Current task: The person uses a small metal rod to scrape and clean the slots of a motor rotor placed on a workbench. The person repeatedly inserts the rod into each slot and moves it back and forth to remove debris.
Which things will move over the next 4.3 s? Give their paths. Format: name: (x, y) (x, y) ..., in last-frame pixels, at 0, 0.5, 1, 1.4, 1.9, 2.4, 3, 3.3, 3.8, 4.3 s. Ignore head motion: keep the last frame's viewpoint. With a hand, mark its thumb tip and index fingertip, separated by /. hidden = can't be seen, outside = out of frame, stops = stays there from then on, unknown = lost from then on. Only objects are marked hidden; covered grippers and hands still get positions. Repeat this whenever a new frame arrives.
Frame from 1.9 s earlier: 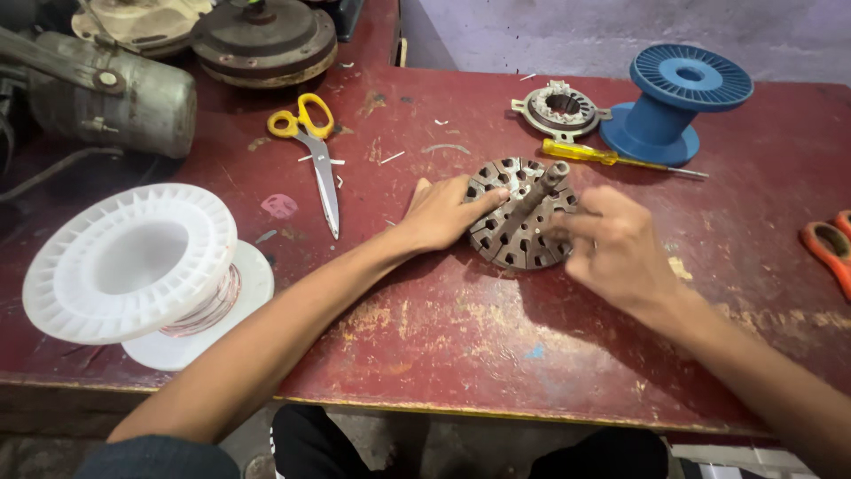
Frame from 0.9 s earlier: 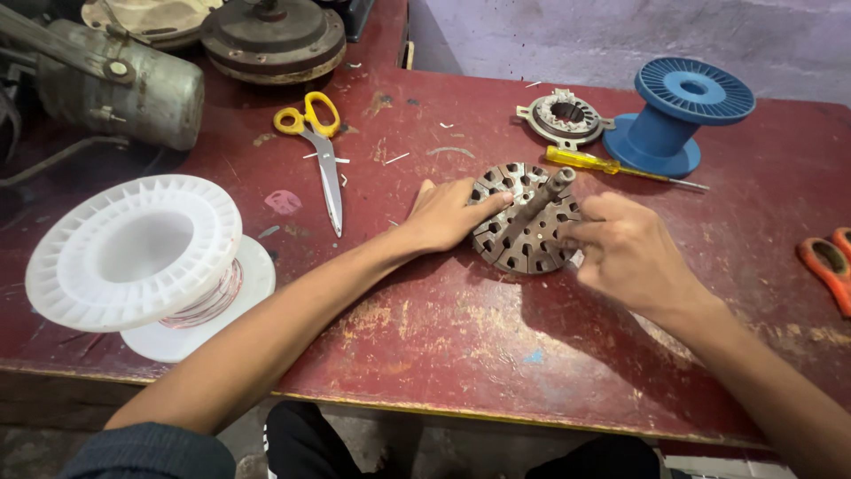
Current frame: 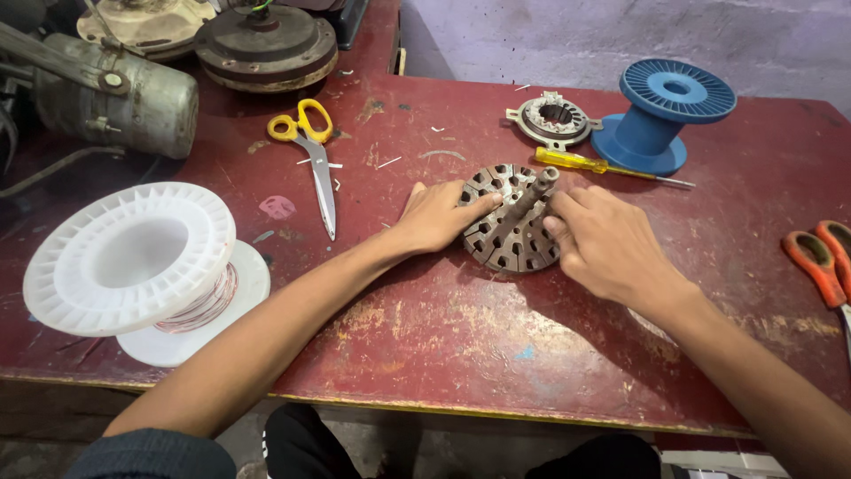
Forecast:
small dark scraping tool: (549, 216) (547, 218) (546, 236) (548, 219) (538, 240) (541, 216) (511, 242) (518, 238) (515, 244) (515, 244)
right hand: (552, 222)/(564, 217) (548, 227)/(554, 226) (557, 235)/(556, 241) (557, 227)/(557, 230) (549, 238)/(550, 242) (537, 227)/(541, 217) (522, 245)/(509, 234) (537, 240)/(514, 226) (539, 242)/(512, 232) (537, 246)/(511, 235)

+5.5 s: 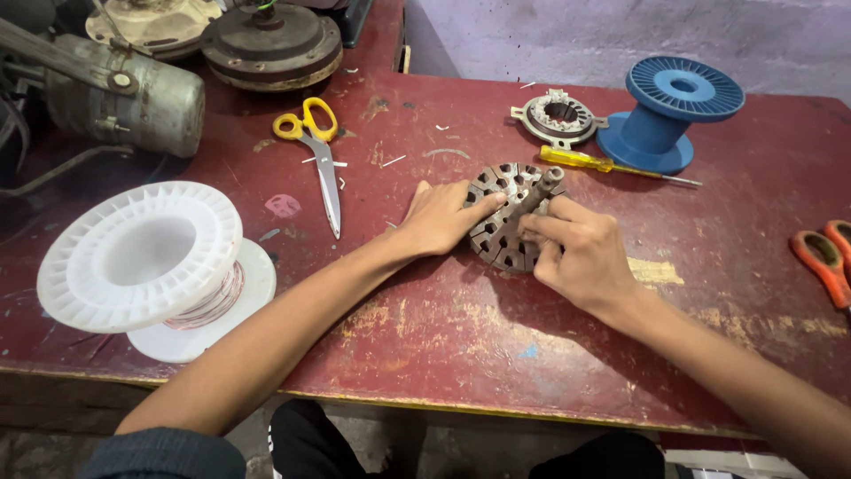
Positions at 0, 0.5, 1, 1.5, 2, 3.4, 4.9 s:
small dark scraping tool: (527, 233) (524, 250) (528, 237) (527, 237) (527, 234) (533, 233) (536, 248)
right hand: (547, 237)/(525, 227) (549, 246)/(516, 238) (550, 243)/(525, 228) (548, 238)/(524, 225) (558, 237)/(530, 223) (564, 237)/(540, 221) (562, 247)/(531, 240)

